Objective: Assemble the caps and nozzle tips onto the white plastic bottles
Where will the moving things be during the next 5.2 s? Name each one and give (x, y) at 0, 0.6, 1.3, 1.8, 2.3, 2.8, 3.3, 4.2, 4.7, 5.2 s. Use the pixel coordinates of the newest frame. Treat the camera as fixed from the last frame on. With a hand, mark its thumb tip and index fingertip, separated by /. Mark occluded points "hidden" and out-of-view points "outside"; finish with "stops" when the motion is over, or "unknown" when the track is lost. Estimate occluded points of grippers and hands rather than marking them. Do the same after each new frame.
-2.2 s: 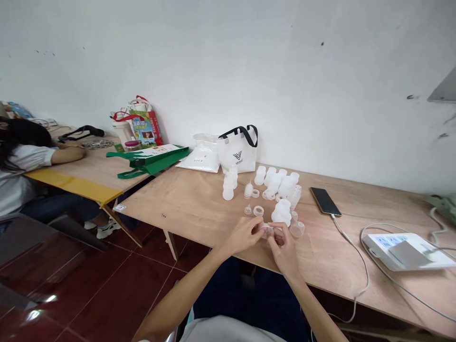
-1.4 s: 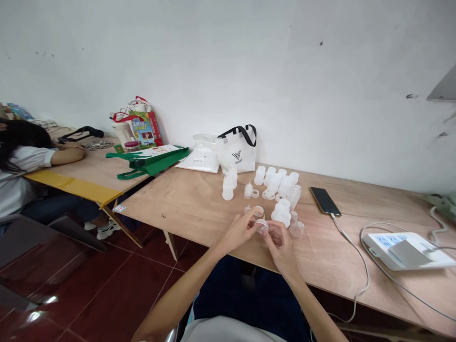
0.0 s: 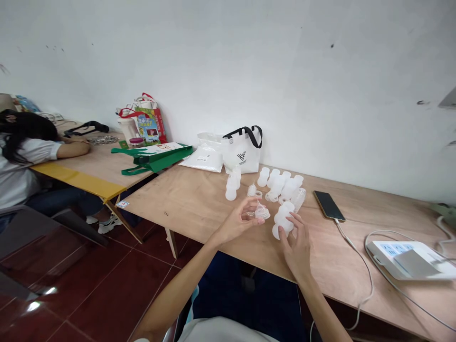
white plastic bottle: (282, 226) (277, 229) (273, 233) (272, 237) (273, 237) (273, 239) (276, 237) stops
screw collar with fitted nozzle tip: (261, 213) (259, 209) (261, 213) (260, 224) stops
left hand: (266, 221)/(263, 201) (264, 216)/(260, 203) (267, 222)/(262, 210) (273, 230)/(260, 223) (270, 238)/(271, 224) (274, 230)/(261, 222) (270, 237)/(271, 218) (270, 230)/(261, 223) (270, 230)/(267, 217) (269, 235)/(268, 212)
right hand: (282, 228)/(285, 219) (273, 232)/(285, 217) (266, 237)/(269, 223) (269, 236)/(269, 222) (265, 240)/(270, 229) (267, 237)/(272, 227) stops

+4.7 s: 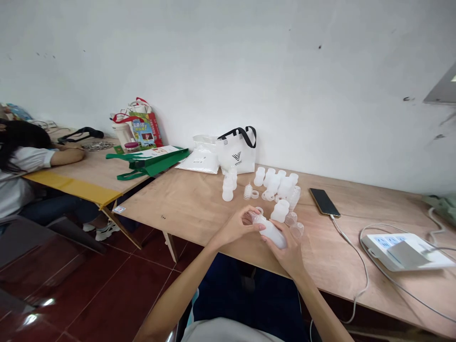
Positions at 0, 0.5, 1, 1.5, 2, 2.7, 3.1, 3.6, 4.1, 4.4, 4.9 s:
white plastic bottle: (274, 235) (272, 233) (271, 234) (270, 235) (272, 236) (295, 233) (313, 228) (304, 226) (281, 229) (273, 232) (267, 233)
screw collar with fitted nozzle tip: (259, 220) (257, 221) (257, 223) (256, 224) (257, 223) (287, 216) (323, 211) (311, 210) (281, 212) (268, 215) (257, 220)
clear dome cap: (298, 229) (298, 229) (298, 229) (298, 229) (298, 229) (298, 229) (298, 229) (298, 229) (259, 229) (243, 205) (250, 211)
left hand: (266, 228)/(263, 216) (265, 233)/(264, 211) (261, 226)/(260, 209) (262, 228)/(259, 216) (262, 230)/(262, 219) (262, 222)/(261, 207) (260, 221)/(264, 219) (266, 231)/(269, 224) (266, 236)/(267, 227) (246, 202)/(243, 203) (259, 214)/(257, 212)
right hand: (265, 236)/(270, 222) (264, 235)/(268, 222) (263, 236)/(267, 223) (262, 237)/(265, 223) (263, 237)/(266, 224) (284, 230)/(297, 221) (315, 221)/(323, 219) (306, 222)/(310, 220) (281, 224)/(282, 218) (270, 226)/(272, 221) (259, 235)/(264, 225)

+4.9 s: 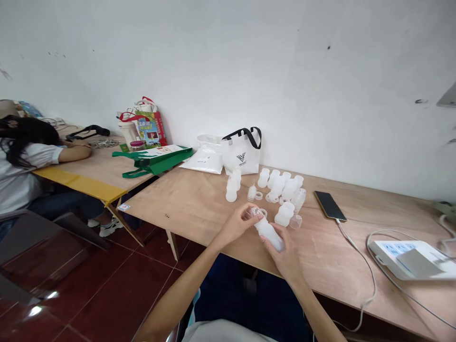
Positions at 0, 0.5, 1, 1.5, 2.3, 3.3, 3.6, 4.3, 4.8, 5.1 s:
white plastic bottle: (271, 236) (273, 239) (274, 239) (274, 239) (229, 200) stops
screw collar with fitted nozzle tip: (261, 222) (260, 226) (262, 224) (267, 220) (231, 188) stops
clear dome cap: (255, 213) (255, 220) (258, 219) (264, 214) (232, 184) stops
left hand: (264, 216)/(261, 214) (265, 225)/(262, 222) (269, 230)/(270, 219) (276, 229)/(270, 214) (234, 198)/(228, 187) (232, 199)/(225, 184) (244, 203)/(246, 201) (265, 233)/(260, 239) stops
right hand: (263, 237)/(268, 227) (264, 241)/(270, 229) (267, 239)/(270, 229) (274, 235)/(279, 221) (276, 230)/(273, 220) (273, 231)/(270, 221) (266, 234)/(262, 233) (269, 237)/(268, 242) stops

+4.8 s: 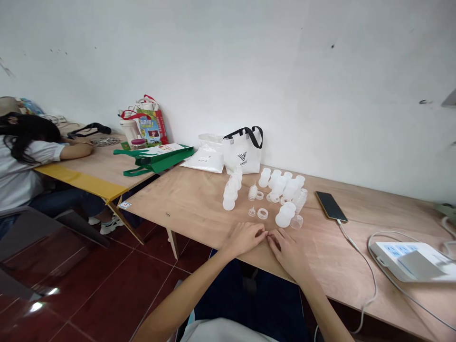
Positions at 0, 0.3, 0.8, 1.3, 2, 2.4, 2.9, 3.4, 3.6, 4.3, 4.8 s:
white screw ring: (262, 214) (262, 214) (262, 214) (262, 214) (263, 216) (262, 229) (265, 232) (269, 228) (273, 226) (268, 229) (266, 231)
clear silicone nozzle tip: (252, 212) (252, 212) (252, 212) (251, 212) (255, 212) (256, 217) (256, 226) (253, 221) (255, 225) (262, 228) (265, 232)
left hand: (266, 233)/(262, 238) (267, 233)/(262, 238) (267, 232)/(262, 237) (254, 218)/(255, 209) (260, 222)/(263, 220) (254, 231)/(262, 233) (256, 227)/(263, 230) (256, 224)/(258, 223) (259, 221)/(261, 224) (272, 229)/(264, 232) (273, 235)/(264, 236)
right hand: (269, 237)/(269, 241) (269, 237)/(268, 241) (270, 237)/(268, 240) (290, 228)/(300, 214) (290, 230)/(295, 216) (267, 238)/(263, 223) (266, 238)/(262, 232) (269, 234)/(269, 234) (272, 231)/(270, 232) (271, 233)/(268, 225) (268, 234)/(265, 229)

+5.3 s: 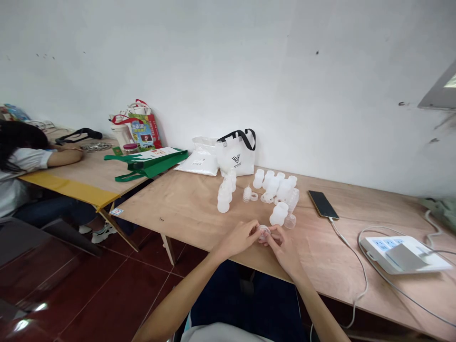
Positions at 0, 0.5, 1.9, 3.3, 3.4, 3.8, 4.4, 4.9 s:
left hand: (265, 229)/(258, 238) (263, 230)/(256, 237) (264, 225)/(256, 236) (268, 229)/(268, 232) (267, 228)/(268, 232) (266, 229)/(267, 232) (267, 234)/(262, 236) (269, 233)/(268, 234)
right hand: (264, 233)/(264, 235) (264, 232)/(263, 233) (265, 231)/(261, 226) (268, 231)/(273, 225) (268, 231)/(272, 225) (267, 233)/(269, 229) stops

